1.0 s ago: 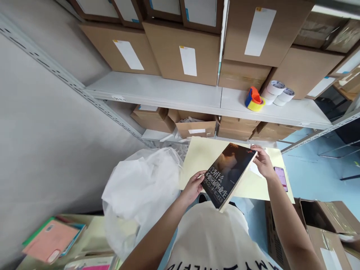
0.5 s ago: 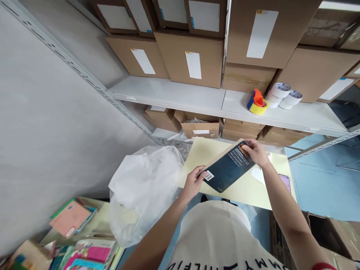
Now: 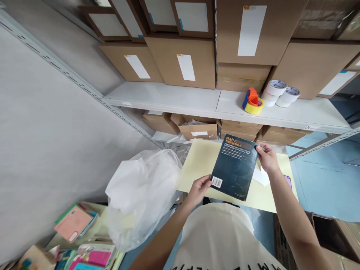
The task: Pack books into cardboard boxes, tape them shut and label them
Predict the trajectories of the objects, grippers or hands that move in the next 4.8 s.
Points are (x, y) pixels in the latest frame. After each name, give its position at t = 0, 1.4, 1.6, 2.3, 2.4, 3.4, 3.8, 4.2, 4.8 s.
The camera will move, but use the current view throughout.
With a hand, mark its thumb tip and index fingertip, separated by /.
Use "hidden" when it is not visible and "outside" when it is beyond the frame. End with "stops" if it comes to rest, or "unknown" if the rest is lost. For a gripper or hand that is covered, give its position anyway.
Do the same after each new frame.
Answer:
dark-covered book: (233, 167) (242, 163) (242, 164) (236, 156) (235, 156) (204, 166) (202, 162) (202, 157) (200, 155)
left hand: (212, 180)/(215, 177) (216, 172)/(222, 174) (228, 173)/(227, 169) (220, 164)/(219, 159) (217, 165)/(216, 159) unknown
right hand: (255, 147)/(255, 144) (255, 142)/(252, 140) (250, 143)/(246, 140) (252, 172)/(251, 158) (252, 173)/(250, 159) (209, 173)/(213, 167) (204, 170)/(210, 165) (205, 166)/(211, 159) (206, 165)/(214, 156)

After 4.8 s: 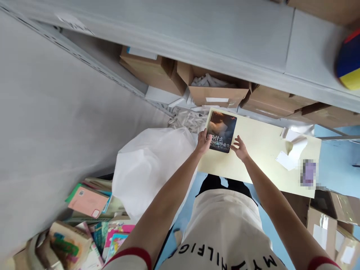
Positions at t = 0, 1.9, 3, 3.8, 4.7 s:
orange and blue tape dispenser with yellow tape: hidden (270, 160) (277, 165) stops
white foam wrapping sheet: (135, 181) (135, 181) (135, 181) (143, 182) outside
left hand: (213, 134)/(209, 128) (274, 165)/(266, 159) (243, 188)/(237, 181) (142, 208)/(129, 197) outside
right hand: (229, 145)/(236, 134) (278, 171)/(278, 165) (272, 182)/(279, 170) (170, 159)/(162, 146) unknown

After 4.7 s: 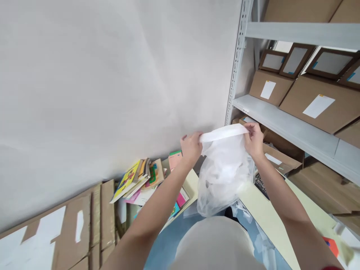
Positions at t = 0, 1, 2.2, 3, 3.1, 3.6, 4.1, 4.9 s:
dark-covered book: (261, 184) (261, 184) (261, 184) (261, 184) (261, 184) (267, 181) (268, 179) (297, 213)
white foam wrapping sheet: (224, 143) (287, 184) (289, 222) (274, 214) (275, 214) (277, 203) stops
left hand: (197, 143)/(204, 135) (253, 178)/(242, 145) (263, 210)/(266, 204) (256, 214)/(256, 199) (257, 213)/(256, 199) (265, 182)/(260, 178) unknown
right hand: (243, 131)/(242, 127) (329, 189)/(326, 185) (311, 265)/outside (282, 240)/(287, 228) (282, 240)/(287, 228) (273, 195)/(276, 194) (276, 184)/(276, 186) (314, 234)/(311, 229)

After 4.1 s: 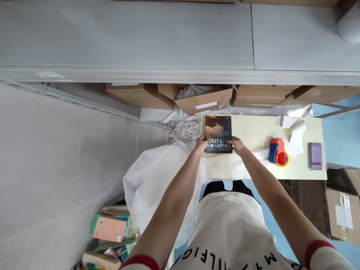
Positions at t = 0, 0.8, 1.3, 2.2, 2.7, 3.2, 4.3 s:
dark-covered book: (218, 134) (262, 153) (254, 158) (256, 156) (273, 157) (250, 154) (266, 148)
white foam wrapping sheet: (231, 166) (231, 166) (231, 166) (231, 166) (246, 164) (249, 157) (266, 155)
right hand: (226, 139)/(228, 137) (270, 166)/(267, 158) (264, 167)/(260, 161) (262, 165)/(263, 163) (272, 169)/(276, 166) (238, 175)/(237, 163) (266, 159)/(271, 153)

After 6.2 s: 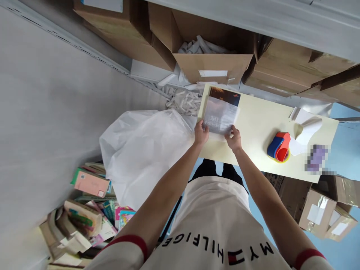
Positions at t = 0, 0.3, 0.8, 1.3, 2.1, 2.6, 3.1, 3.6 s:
left hand: (207, 126)/(204, 121) (205, 123)/(202, 116) (206, 126)/(202, 116) (217, 138)/(208, 126) (204, 215)/(198, 203) outside outside outside
right hand: (225, 135)/(230, 125) (223, 132)/(229, 121) (223, 134)/(230, 122) (229, 156)/(235, 144) (221, 205)/(217, 182) outside/(162, 267) outside outside

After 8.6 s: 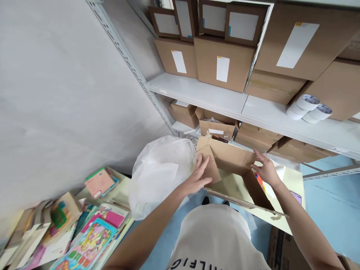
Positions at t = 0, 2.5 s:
brown cardboard box with white labels and old tape: (236, 176) (233, 164)
left hand: (209, 176)/(208, 156) (219, 160)/(218, 143)

